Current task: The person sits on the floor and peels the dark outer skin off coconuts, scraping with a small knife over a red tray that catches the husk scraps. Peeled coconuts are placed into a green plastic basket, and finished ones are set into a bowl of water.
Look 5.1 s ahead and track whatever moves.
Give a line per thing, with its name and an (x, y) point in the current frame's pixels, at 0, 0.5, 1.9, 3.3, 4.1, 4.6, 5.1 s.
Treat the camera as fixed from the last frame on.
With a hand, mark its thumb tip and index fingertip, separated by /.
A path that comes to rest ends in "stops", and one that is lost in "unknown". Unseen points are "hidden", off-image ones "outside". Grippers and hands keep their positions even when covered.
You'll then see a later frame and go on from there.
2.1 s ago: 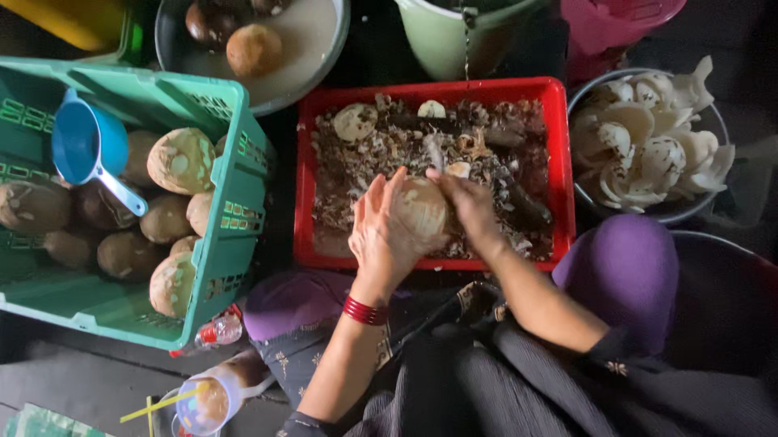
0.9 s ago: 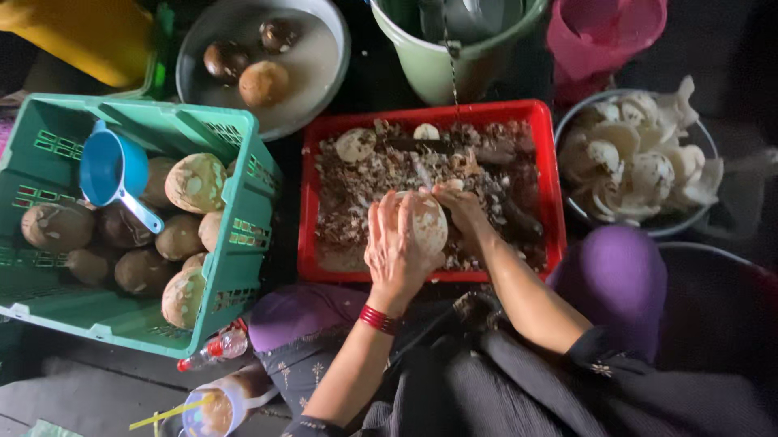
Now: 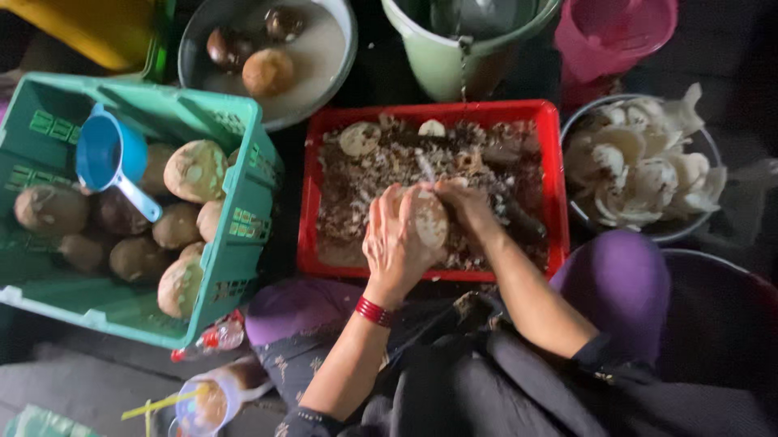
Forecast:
peeled white coconut: (421, 221) (412, 221) (413, 221) (404, 220) (407, 220) stops
left hand: (436, 250)/(410, 188) (411, 220)/(400, 185) (430, 255)/(404, 201) (433, 233)/(389, 182) (421, 249)/(390, 183) (416, 231)/(400, 199) (427, 240)/(411, 199)
right hand: (440, 182)/(428, 185) (426, 193)/(424, 195) (443, 186)/(432, 192) (420, 201)/(419, 187) (442, 186)/(434, 185) (420, 187)/(418, 183) (435, 197)/(430, 196)

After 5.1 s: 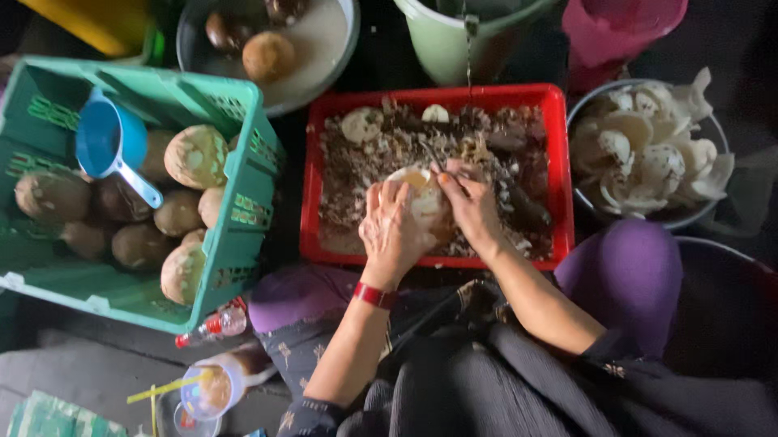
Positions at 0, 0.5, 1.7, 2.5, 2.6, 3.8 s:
small metal peeler: (435, 168) (428, 163) (434, 156) (417, 150) (445, 145) (441, 166)
left hand: (430, 227)/(415, 185) (421, 218)/(416, 184) (438, 225)/(412, 181) (422, 214)/(397, 167) (433, 220)/(394, 176) (441, 219)/(408, 168)
right hand: (439, 184)/(433, 183) (429, 175)/(422, 162) (442, 172)/(432, 172) (431, 171)/(427, 161) (448, 162)/(440, 153) (453, 176)/(444, 171)

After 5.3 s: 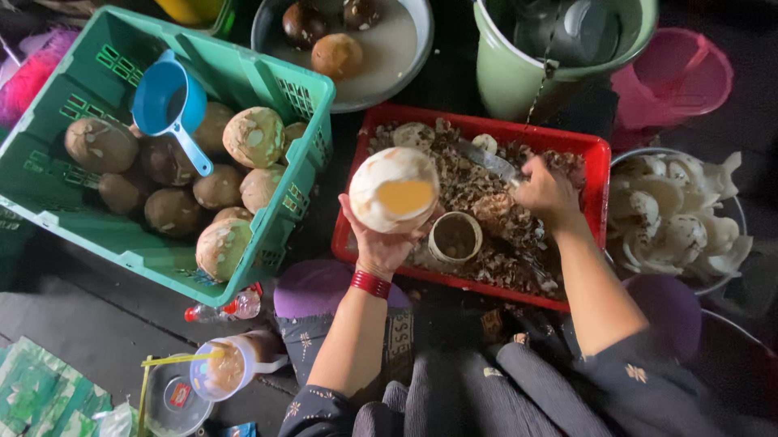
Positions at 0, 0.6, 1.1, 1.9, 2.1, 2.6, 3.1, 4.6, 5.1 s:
peeled white coconut: (394, 191) (461, 217) (457, 229) (464, 224) (449, 227) (464, 226) (449, 225) (452, 226) (417, 206)
small metal peeler: hidden hidden (510, 223) (503, 177) (439, 216) (516, 182) (459, 193) hidden hidden
long kitchen knife: (496, 165) (514, 182) (551, 218) (551, 218) (551, 218) (551, 218) (551, 218) (503, 200) (511, 200)
left hand: (339, 198)/(397, 171) (454, 262)/(428, 183) (472, 254)/(445, 185) (476, 244)/(455, 189) (461, 226)/(451, 186) (465, 228)/(460, 192) (454, 225)/(452, 191) (467, 249)/(452, 188) (368, 194)/(401, 177)
right hand: (516, 185)/(526, 172) (514, 219)/(483, 183) (507, 257)/(501, 220) (501, 211)/(504, 193) (474, 218)/(471, 199) (485, 198)/(488, 191) (465, 209)/(465, 194) (517, 232)/(520, 218) (497, 237)/(497, 229)

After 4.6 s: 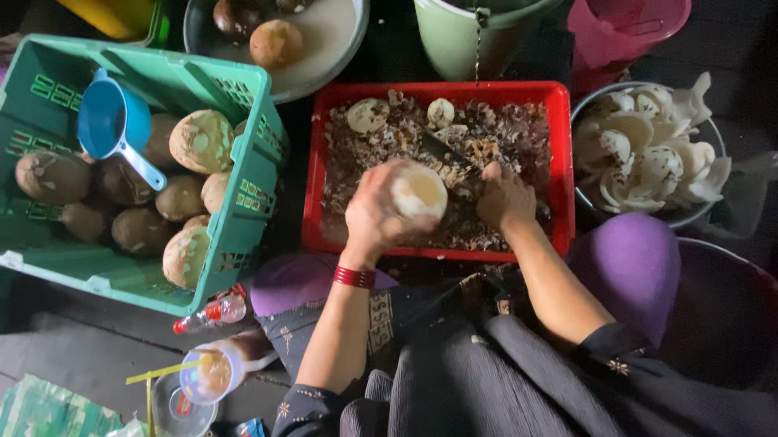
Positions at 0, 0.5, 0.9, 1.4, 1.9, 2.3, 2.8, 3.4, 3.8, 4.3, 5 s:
peeled white coconut: (413, 197) (379, 182) (381, 174) (388, 178) (390, 184) (379, 183) (378, 180) (369, 177) (371, 172) (404, 179) (350, 167)
long kitchen knife: (459, 161) (445, 158) (393, 171) (392, 188) (400, 174) (392, 179) (401, 160) (390, 166) (383, 186) (414, 212) (372, 197)
left hand: (432, 217)/(407, 158) (324, 178)/(359, 155) (353, 181)/(360, 159) (339, 179)/(375, 159) (356, 185)/(375, 168) (352, 190)/(361, 173) (330, 185)/(356, 161) (315, 173)/(358, 154) (314, 181)/(359, 156) (362, 184)/(365, 157) (303, 178)/(335, 152)
right hand: (491, 192)/(492, 176) (462, 200)/(463, 192) (432, 219)/(429, 207) (420, 216)/(428, 213) (422, 210)/(437, 216) (413, 211)/(428, 205) (421, 200)/(418, 196) (435, 227)/(431, 207) (407, 215)/(413, 203) (411, 222)/(414, 230) (414, 229)/(418, 211)

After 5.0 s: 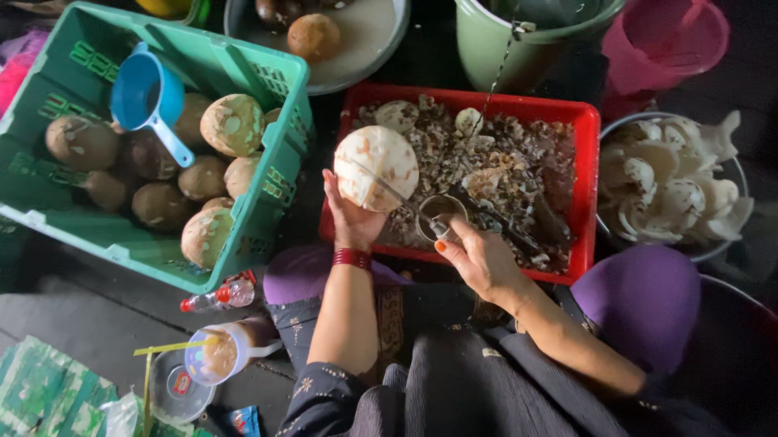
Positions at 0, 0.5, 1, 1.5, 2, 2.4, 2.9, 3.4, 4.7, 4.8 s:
peeled white coconut: (376, 169) (397, 185) (386, 172) (425, 204) (502, 175) (466, 212) (462, 228) (483, 244) (354, 29) (352, 26)
white coconut half: hidden hidden hidden hidden (407, 200) (432, 190) (435, 215) (411, 271) (336, 69) (332, 65)
long kitchen knife: (402, 200) (426, 208) (418, 183) hidden hidden hidden (481, 209) stops
left hand: (329, 173)/(362, 152) (349, 172)/(372, 158) (368, 187)/(383, 166) (407, 207)/(402, 182) (395, 198)/(393, 173) (439, 219)/(428, 168) (442, 234)/(442, 197) (406, 273)/(421, 252) (338, 73)/(316, 49) (338, 68)/(314, 44)
right hand: (436, 237)/(440, 220) (434, 228)/(442, 211) (440, 225)/(432, 230) (455, 220)/(456, 176) (505, 184)/(503, 167) (476, 208)/(468, 179) (481, 226)/(466, 192) (499, 243)/(466, 223) (356, 38)/outside (357, 25)/outside

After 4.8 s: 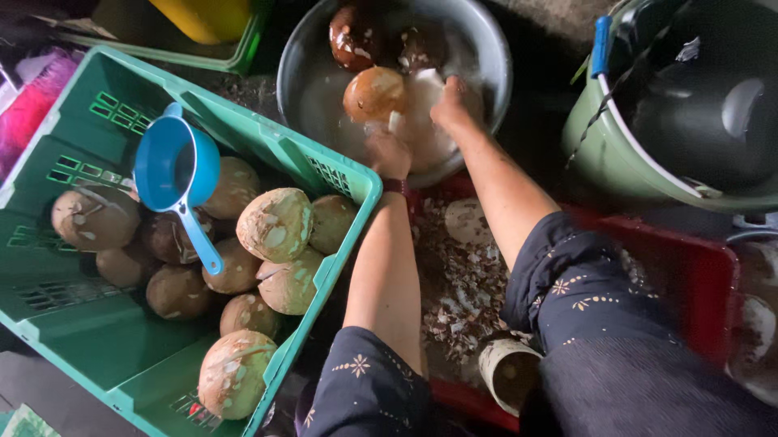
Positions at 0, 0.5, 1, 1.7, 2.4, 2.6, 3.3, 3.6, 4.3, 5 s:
peeled white coconut: (425, 92) (502, 193) outside (770, 319) (770, 319) (770, 319) (770, 319) (770, 319) hidden hidden
white coconut half: (391, 126) (386, 119) (420, 216) (749, 379) outside outside outside outside hidden hidden
light brown coconut: (374, 96) (374, 96) (374, 96) (374, 96) (374, 96) (374, 96) (374, 96) (374, 96) (385, 110) (411, 85)
left hand: (398, 131)/(374, 100) (379, 108)/(356, 91) (434, 239)/(419, 216) (656, 336)/(640, 295) (591, 310)/(587, 281) (529, 295)/(522, 272) (417, 285)/(424, 290) (424, 280)/(404, 256) (435, 250)/(414, 223) (434, 250)/(419, 231)
right hand: (431, 91)/(443, 47) (544, 187)/(533, 162) outside outside/(730, 308) outside outside outside (585, 351)/(579, 318) (379, 143)/(368, 100) (444, 73)/(415, 69)

